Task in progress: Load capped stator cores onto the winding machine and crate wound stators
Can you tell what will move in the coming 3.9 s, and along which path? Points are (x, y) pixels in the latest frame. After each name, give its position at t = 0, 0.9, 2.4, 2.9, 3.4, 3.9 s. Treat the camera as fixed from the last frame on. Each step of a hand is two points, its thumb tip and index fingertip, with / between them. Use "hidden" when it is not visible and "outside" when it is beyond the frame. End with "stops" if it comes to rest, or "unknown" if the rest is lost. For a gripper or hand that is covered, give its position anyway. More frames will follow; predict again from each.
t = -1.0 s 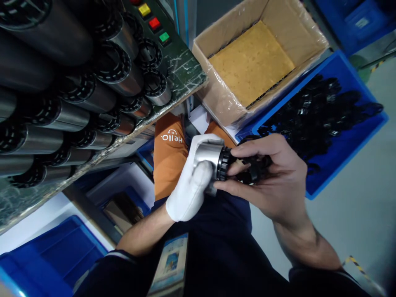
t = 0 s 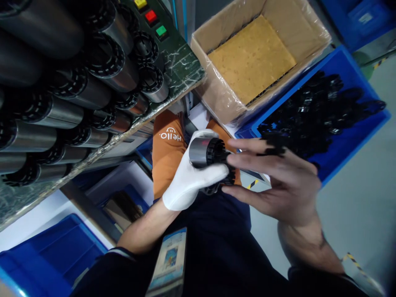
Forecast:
pair of steel stator cores: (208, 163) (207, 157) (215, 162) (225, 170) (212, 170) (199, 161)
handful of black plastic end caps: (260, 161) (251, 160) (307, 153) (272, 154) (259, 154) (245, 164)
left hand: (228, 165)/(214, 139) (182, 117)/(214, 129) (213, 137)/(222, 148) (209, 145)/(228, 145) (208, 153)/(224, 149) (205, 145)/(204, 139)
right hand: (224, 187)/(236, 158) (211, 190)/(222, 173) (286, 152)/(292, 152) (228, 177)/(241, 151) (227, 176)/(224, 159) (237, 181)/(240, 153)

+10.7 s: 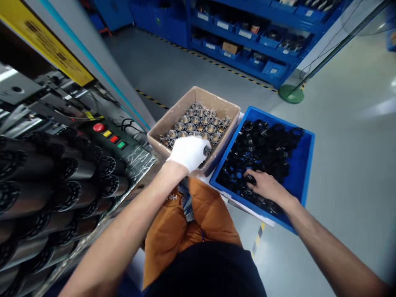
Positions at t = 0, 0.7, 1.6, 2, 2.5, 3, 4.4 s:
pair of steel stator cores: hidden (200, 157) (159, 253) (143, 270) (151, 272) (143, 266) (147, 261)
handful of black plastic end caps: (250, 179) (251, 173) (185, 295) outside outside (179, 291) (181, 277)
left hand: (201, 155)/(204, 151) (204, 160)/(202, 154) (132, 226)/(170, 200) (129, 250)/(162, 222) (134, 251)/(170, 229) (145, 269)/(157, 233) (115, 250)/(152, 221)
right hand: (247, 182)/(245, 177) (244, 174)/(247, 171) (175, 273)/(171, 288) (160, 288)/outside (164, 290)/outside (171, 280)/(158, 282) (162, 294)/(167, 266)

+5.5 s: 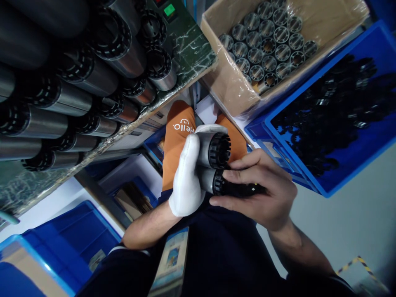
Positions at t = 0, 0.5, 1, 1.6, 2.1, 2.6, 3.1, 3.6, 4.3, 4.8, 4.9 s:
pair of steel stator cores: (210, 163) (199, 169) (208, 172) outside outside hidden hidden hidden hidden outside outside
handful of black plastic end caps: (240, 188) (243, 192) (267, 166) hidden hidden hidden hidden hidden hidden hidden hidden
left hand: (192, 133)/(222, 131) (175, 139)/(193, 124) (203, 152)/(212, 160) outside/(161, 248) outside unknown
right hand: (209, 197)/(225, 177) (215, 217)/(216, 177) (254, 171)/(251, 160) unknown

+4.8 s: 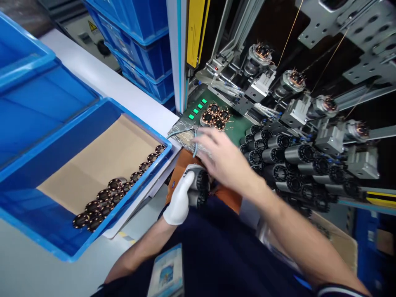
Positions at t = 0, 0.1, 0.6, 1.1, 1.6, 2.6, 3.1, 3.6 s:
pair of steel stator cores: (198, 188) (192, 186) (181, 184) (226, 147) (222, 142) (243, 120) stops
blue-handled wire cutters: (191, 134) (191, 134) (191, 134) (191, 134) (191, 134) (191, 134) (181, 136) (299, 225)
cluster of copper-wound stators: (215, 117) (213, 116) (212, 112) (214, 109) stops
left hand: (193, 172)/(204, 169) (186, 168)/(197, 169) (180, 168)/(189, 170) (229, 153)/(234, 144) (225, 149)/(224, 142) (229, 131)/(230, 121) (183, 143)/(178, 139) (329, 259)/(296, 227)
right hand: (205, 149)/(193, 141) (214, 127)/(204, 123) (216, 116)/(208, 115) (249, 173)/(237, 158) (264, 230)/(259, 222) (252, 237)/(243, 221) (227, 221)/(223, 202) (284, 222)/(312, 193)

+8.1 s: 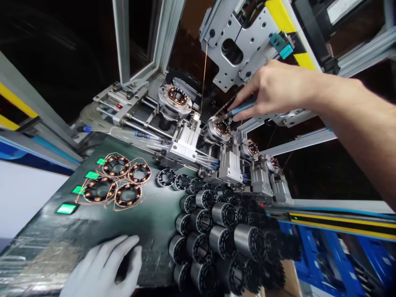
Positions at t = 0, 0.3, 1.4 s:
blue-handled wire cutters: (238, 110) (208, 82) hidden
right hand: (233, 117)/(232, 109) (203, 89)/(208, 80) unknown

